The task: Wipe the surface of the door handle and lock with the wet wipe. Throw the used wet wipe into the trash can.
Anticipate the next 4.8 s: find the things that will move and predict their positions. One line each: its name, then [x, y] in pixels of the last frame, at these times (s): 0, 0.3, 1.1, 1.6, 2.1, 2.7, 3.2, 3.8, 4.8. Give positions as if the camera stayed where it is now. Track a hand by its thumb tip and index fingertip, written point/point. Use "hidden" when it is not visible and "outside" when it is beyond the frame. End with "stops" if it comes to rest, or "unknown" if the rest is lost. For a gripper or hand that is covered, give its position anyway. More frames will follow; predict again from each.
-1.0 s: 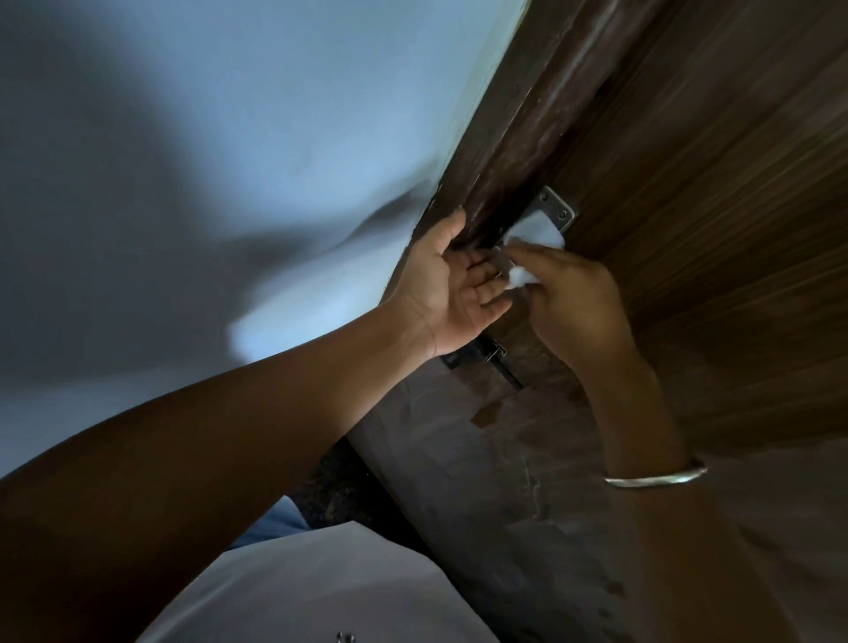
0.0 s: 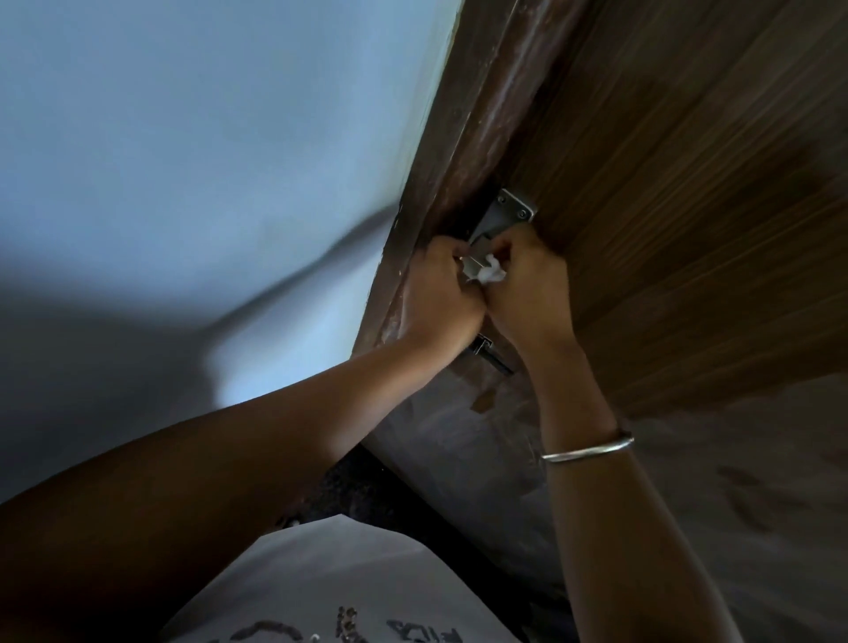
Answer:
white wet wipe: [484, 269] [511, 296] [518, 258] [527, 245] [537, 232] [638, 274] [742, 394] outside outside
left hand: [480, 270]/[478, 250] [478, 281]/[476, 257] [467, 264]/[476, 235] [462, 268]/[472, 235] [486, 263]/[494, 237] [623, 266]/[616, 253] [757, 375]/[746, 381] outside outside
right hand: [478, 268]/[493, 248] [505, 301]/[515, 277] [517, 258]/[527, 231] [521, 223]/[507, 193] [531, 267]/[521, 265] [651, 275]/[679, 268] [741, 402]/[748, 393] outside outside

